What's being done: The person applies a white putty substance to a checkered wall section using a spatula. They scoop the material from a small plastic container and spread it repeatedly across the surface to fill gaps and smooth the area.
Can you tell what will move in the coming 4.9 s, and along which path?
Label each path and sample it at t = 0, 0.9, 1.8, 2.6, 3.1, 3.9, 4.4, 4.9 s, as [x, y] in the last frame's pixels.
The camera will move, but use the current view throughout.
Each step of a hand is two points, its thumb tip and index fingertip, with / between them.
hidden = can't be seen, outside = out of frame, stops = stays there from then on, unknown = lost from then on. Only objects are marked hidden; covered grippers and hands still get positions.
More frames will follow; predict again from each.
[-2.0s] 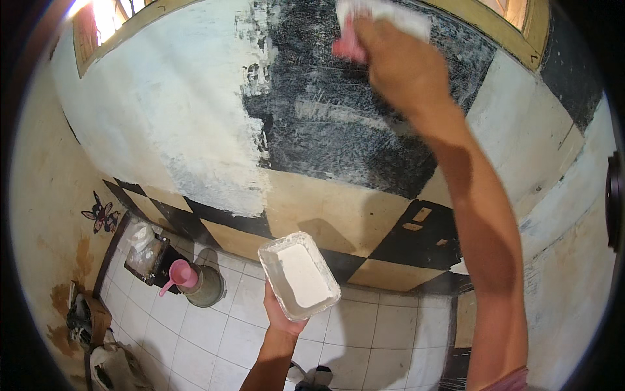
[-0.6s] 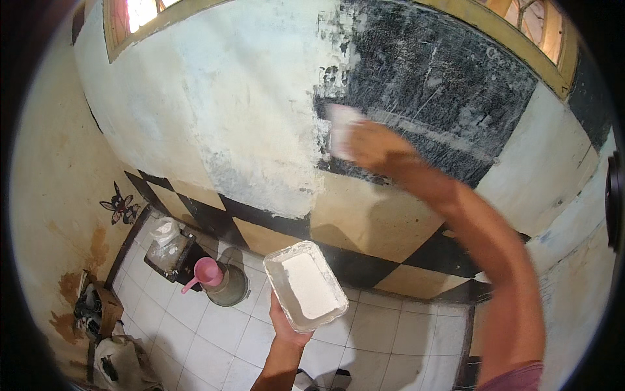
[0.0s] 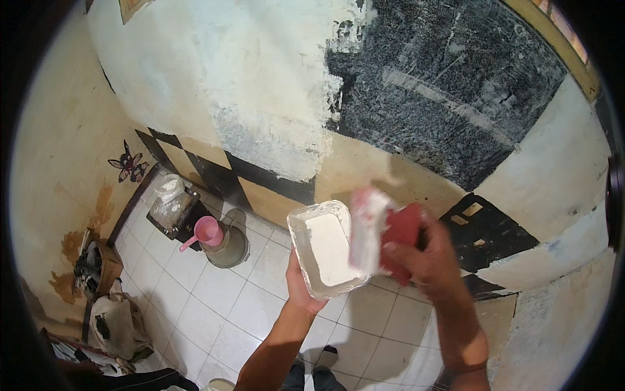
white plastic putty container: [327, 249] [335, 248] [342, 249] [340, 241] [334, 241] [324, 242] [336, 244] [324, 237]
red plastic putty spatula: [386, 235] [352, 238] [362, 238] [388, 241] [487, 101] [490, 65] [537, 69] [574, 112]
left hand: [299, 245]/[323, 230] [309, 239]/[336, 225] [317, 239]/[343, 226] [313, 234]/[338, 220] unknown
right hand: [390, 243]/[394, 221] [359, 232]/[357, 233] [374, 232]/[372, 232] [408, 236]/[399, 232] [496, 112]/[495, 106] [481, 79]/[481, 64] [529, 95]/[531, 79] [559, 117]/[572, 112]

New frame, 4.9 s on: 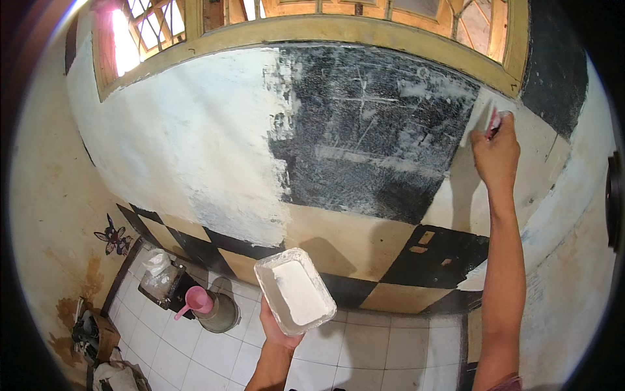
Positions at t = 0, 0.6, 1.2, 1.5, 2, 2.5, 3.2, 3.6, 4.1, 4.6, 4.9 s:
white plastic putty container: [295, 290] [269, 284] [273, 287] [285, 287] [302, 290] [319, 293] [316, 307] [316, 304] [313, 307] stops
red plastic putty spatula: [495, 120] [281, 90] [358, 102] [400, 85] [427, 150] [426, 166] [396, 233] [404, 212] [426, 75] [395, 163] [378, 152]
left hand: [268, 287]/[289, 271] [240, 284]/[260, 266] [245, 286]/[265, 269] [256, 285]/[276, 269] unknown
right hand: [479, 133]/[493, 120] [249, 107]/[259, 99] [345, 127]/[339, 117] [388, 116]/[388, 105] [425, 165]/[426, 152] [421, 182]/[423, 158] [388, 251]/[392, 243] [410, 206]/[411, 209] [429, 99]/[429, 91] [392, 182]/[388, 174] [363, 176]/[365, 165]

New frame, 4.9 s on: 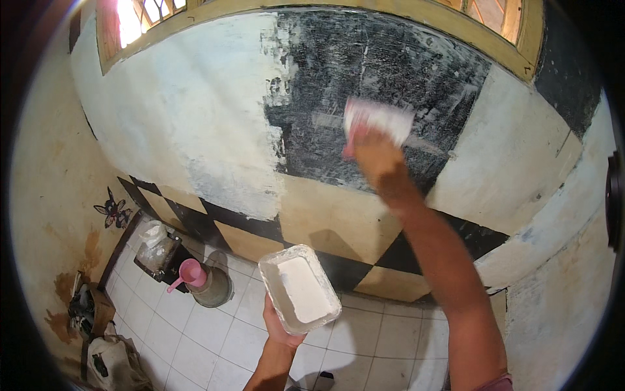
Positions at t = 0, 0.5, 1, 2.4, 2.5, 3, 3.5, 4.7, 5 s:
white plastic putty container: [299, 288] [289, 292] [285, 289] [280, 283] [278, 283] [289, 281] [300, 283] [308, 292] [304, 297]
red plastic putty spatula: [374, 125] [277, 110] [325, 133] [390, 88] [305, 66] [469, 107] [452, 59] [399, 212] [423, 149]
left hand: [271, 286]/[294, 269] [262, 289]/[282, 272] [257, 289]/[277, 272] [252, 282]/[273, 264] [248, 282]/[269, 263] [260, 279]/[281, 262] [271, 280]/[293, 263] [281, 289]/[302, 273] [279, 293]/[300, 279]
right hand: [357, 150]/[360, 138] [290, 151]/[286, 143] [339, 164]/[331, 155] [405, 118]/[402, 106] [321, 100]/[312, 82] [486, 126]/[485, 118] [459, 82]/[450, 60] [390, 223]/[390, 211] [428, 179]/[428, 160]

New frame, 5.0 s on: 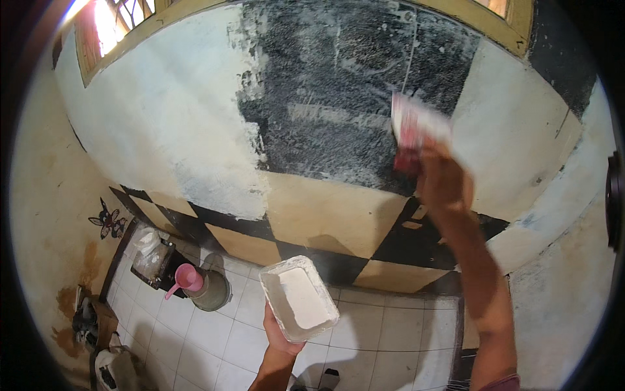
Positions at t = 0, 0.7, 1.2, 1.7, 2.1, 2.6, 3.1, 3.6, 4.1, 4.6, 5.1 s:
white plastic putty container: [299, 298] [305, 299] [306, 294] [314, 294] [315, 293] [316, 295] [321, 294] [313, 289] [306, 285] [304, 290] [298, 296]
red plastic putty spatula: [417, 134] [381, 214] [325, 298] [317, 292] [320, 284] [319, 287] [320, 285] [348, 280] [370, 215] [393, 159] [365, 155]
left hand: [271, 294]/[294, 279] [278, 294]/[300, 278] [282, 291]/[304, 276] [288, 289]/[311, 276] [284, 288]/[311, 274] [286, 289]/[313, 277] [290, 289]/[315, 278] [286, 284]/[310, 271] [277, 283]/[299, 269] [273, 286]/[296, 272] [268, 291]/[294, 273]
right hand: [424, 167]/[423, 146] [380, 237]/[383, 230] [338, 289]/[334, 288] [320, 283]/[325, 286] [325, 276]/[333, 280] [325, 279]/[331, 281] [331, 275]/[335, 277] [360, 272]/[355, 269] [379, 223]/[379, 224] [410, 158]/[404, 159] [386, 160]/[379, 160]

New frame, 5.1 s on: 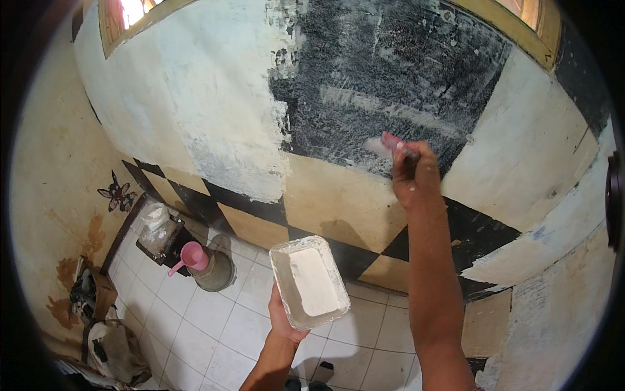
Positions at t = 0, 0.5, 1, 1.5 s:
red plastic putty spatula: [391, 147] [364, 133] [373, 113] [402, 189]
left hand: [279, 275]/[307, 259] [274, 279]/[296, 264] [270, 279]/[295, 264] [282, 279]/[308, 266]
right hand: [411, 153]/[405, 153] [385, 131]/[381, 133] [391, 115]/[382, 118] [407, 180]/[404, 187]

